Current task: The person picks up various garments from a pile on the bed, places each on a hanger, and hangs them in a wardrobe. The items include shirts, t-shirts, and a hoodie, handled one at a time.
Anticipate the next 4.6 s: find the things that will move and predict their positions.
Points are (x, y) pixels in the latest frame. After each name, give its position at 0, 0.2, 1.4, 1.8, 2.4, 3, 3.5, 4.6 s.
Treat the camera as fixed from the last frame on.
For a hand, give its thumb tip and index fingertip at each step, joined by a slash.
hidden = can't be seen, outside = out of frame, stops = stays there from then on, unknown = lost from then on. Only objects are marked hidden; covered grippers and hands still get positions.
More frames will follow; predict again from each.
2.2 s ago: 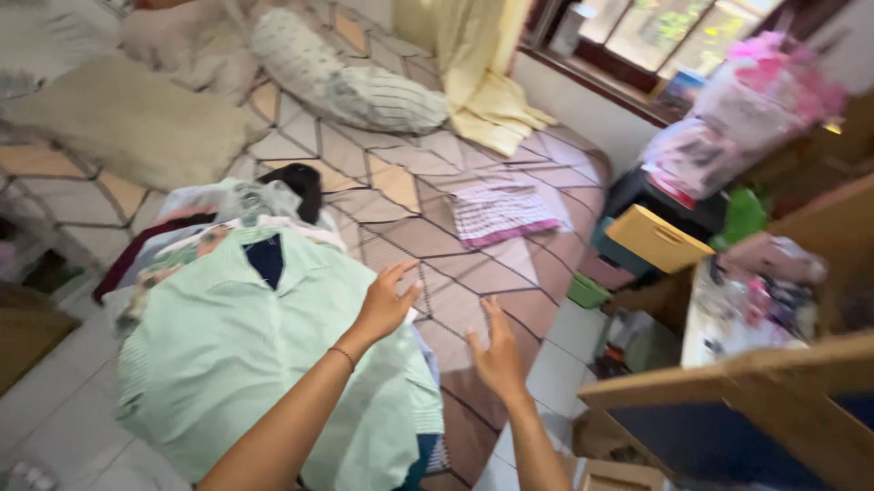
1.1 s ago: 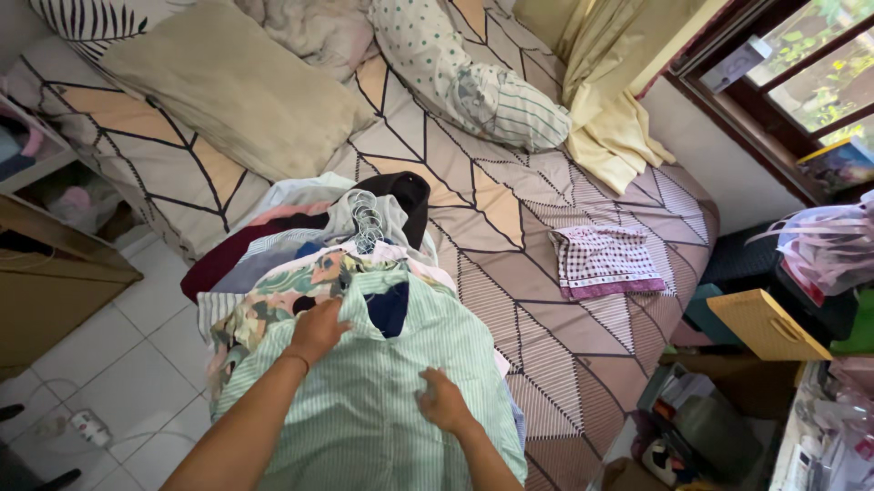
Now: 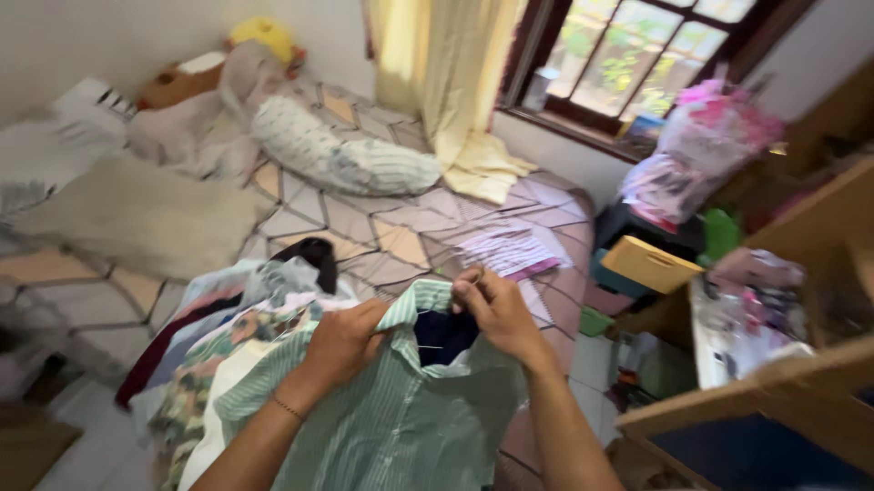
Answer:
green striped shirt on hanger: (403, 430) outside outside outside outside outside outside outside
left hand: (386, 335)/(395, 313) (461, 316)/(464, 296) (689, 340)/(704, 312) (750, 329)/(742, 317) outside outside outside outside
right hand: (458, 282)/(456, 292) (553, 282)/(556, 299) outside outside outside outside outside outside

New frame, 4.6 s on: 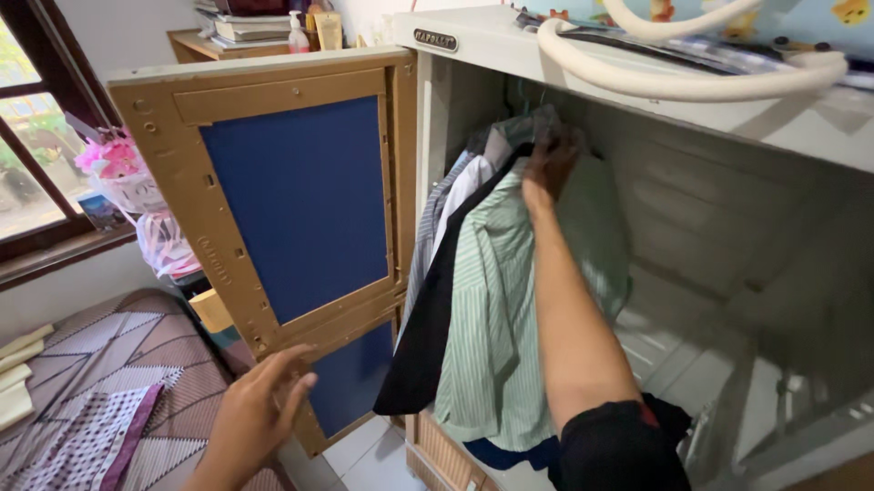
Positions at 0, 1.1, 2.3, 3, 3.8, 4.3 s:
green striped shirt on hanger: (512, 300) (518, 279) stops
left hand: (316, 380)/(310, 346) (238, 488)/(196, 449) outside outside unknown
right hand: (538, 144)/(558, 122) (254, 465)/(266, 414) outside outside outside outside

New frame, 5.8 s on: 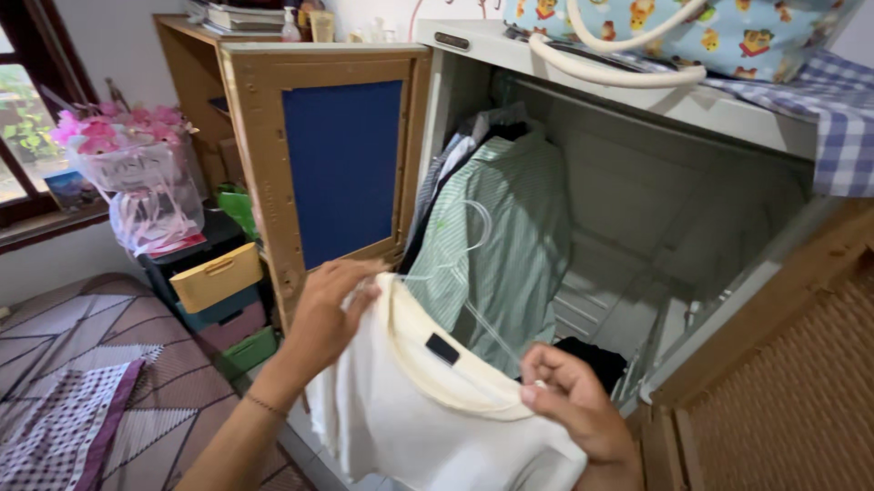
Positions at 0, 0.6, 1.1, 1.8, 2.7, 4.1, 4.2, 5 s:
white printed sweatshirt on hanger: (430, 430) (545, 345) (556, 237) (551, 227) (509, 220) (459, 306) stops
left hand: (377, 292)/(379, 268) (499, 308)/(503, 276) (494, 278)/(496, 252) (533, 234)/(541, 213) (475, 193)/(485, 172) outside/(218, 471) outside outside
right hand: (524, 393)/(532, 387) (560, 244)/(566, 239) (516, 177)/(524, 175) (497, 165)/(505, 169) (521, 144)/(540, 136) (281, 463)/(286, 443) outside/(255, 482) outside

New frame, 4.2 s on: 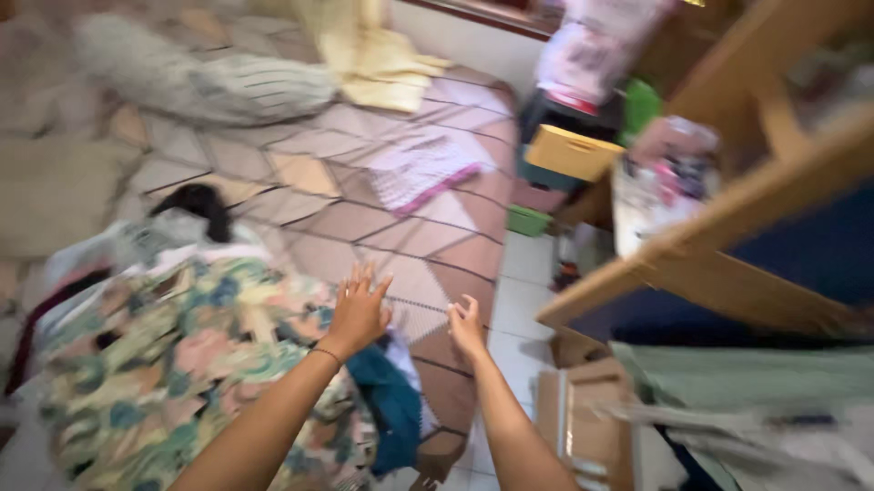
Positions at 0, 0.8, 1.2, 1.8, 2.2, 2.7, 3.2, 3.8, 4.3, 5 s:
pastel patterned shirt on hanger: (205, 368) (205, 368) (198, 357) (99, 356) (62, 345) (156, 454) outside outside outside outside
left hand: (388, 312)/(389, 276) (161, 326)/(140, 304) (160, 310)/(148, 310) (136, 270)/(139, 268) (155, 210)/(153, 198) (236, 200)/(222, 122) (381, 207)/(389, 203) (505, 203)/(528, 196) (725, 320)/(768, 322) outside
right hand: (450, 307)/(463, 296) (283, 358)/(288, 340) (280, 359)/(285, 342) (201, 253)/(207, 233) (229, 182)/(253, 206) (385, 175)/(410, 213) (608, 291)/(627, 253) outside/(817, 458) outside outside

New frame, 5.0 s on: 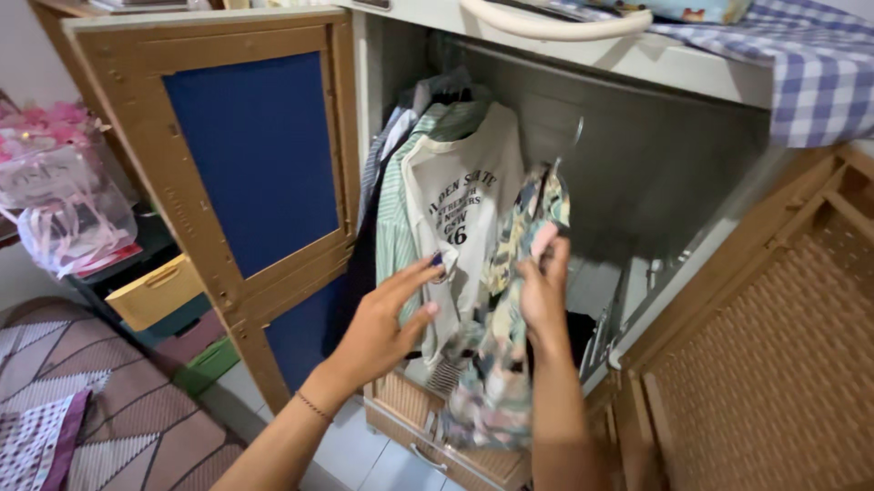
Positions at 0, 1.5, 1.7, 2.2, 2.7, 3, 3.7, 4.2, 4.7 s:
pastel patterned shirt on hanger: (508, 321) (464, 210) (462, 202) (458, 205) (458, 193) (453, 202) (459, 200) (445, 213) (450, 224)
left hand: (435, 310)/(438, 271) (448, 229)/(453, 200) (435, 203)/(450, 175) (423, 190)/(420, 174) (428, 206)/(426, 169) (438, 226)/(416, 189) (458, 253)/(419, 240) (443, 277)/(435, 277) (423, 304)/(416, 280)
right hand: (521, 262)/(535, 238) (468, 137)/(489, 120) (491, 133)/(510, 120) (465, 137)/(464, 136) (479, 173)/(505, 180) (461, 179)/(463, 185) (462, 204)/(469, 196) (463, 219)/(475, 209) (464, 256)/(473, 248)

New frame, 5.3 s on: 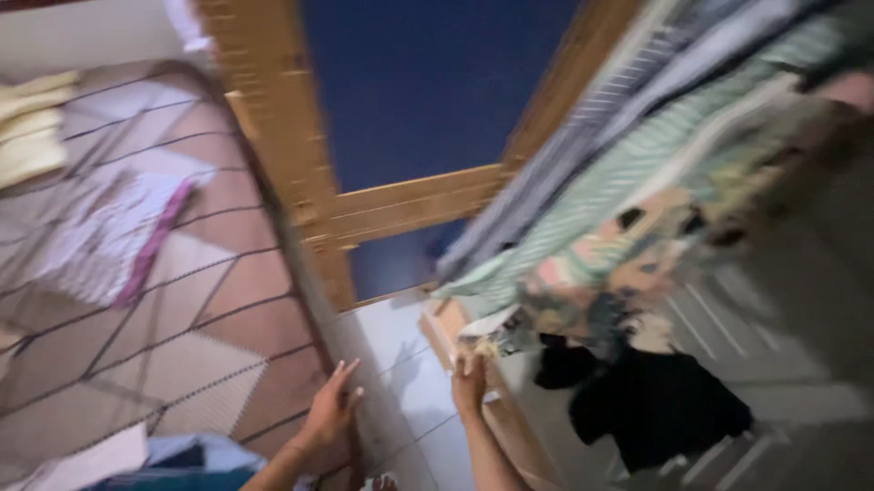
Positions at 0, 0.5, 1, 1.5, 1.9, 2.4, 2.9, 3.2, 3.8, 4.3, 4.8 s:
pink zip hoodie on hanger: (89, 461) (89, 461) (89, 461) (89, 461) outside outside outside outside (71, 489) outside outside
left hand: (363, 392)/(356, 360) outside/(11, 485) outside outside outside outside unknown
right hand: (459, 350)/(475, 340) (160, 427)/(160, 412) outside outside outside outside unknown

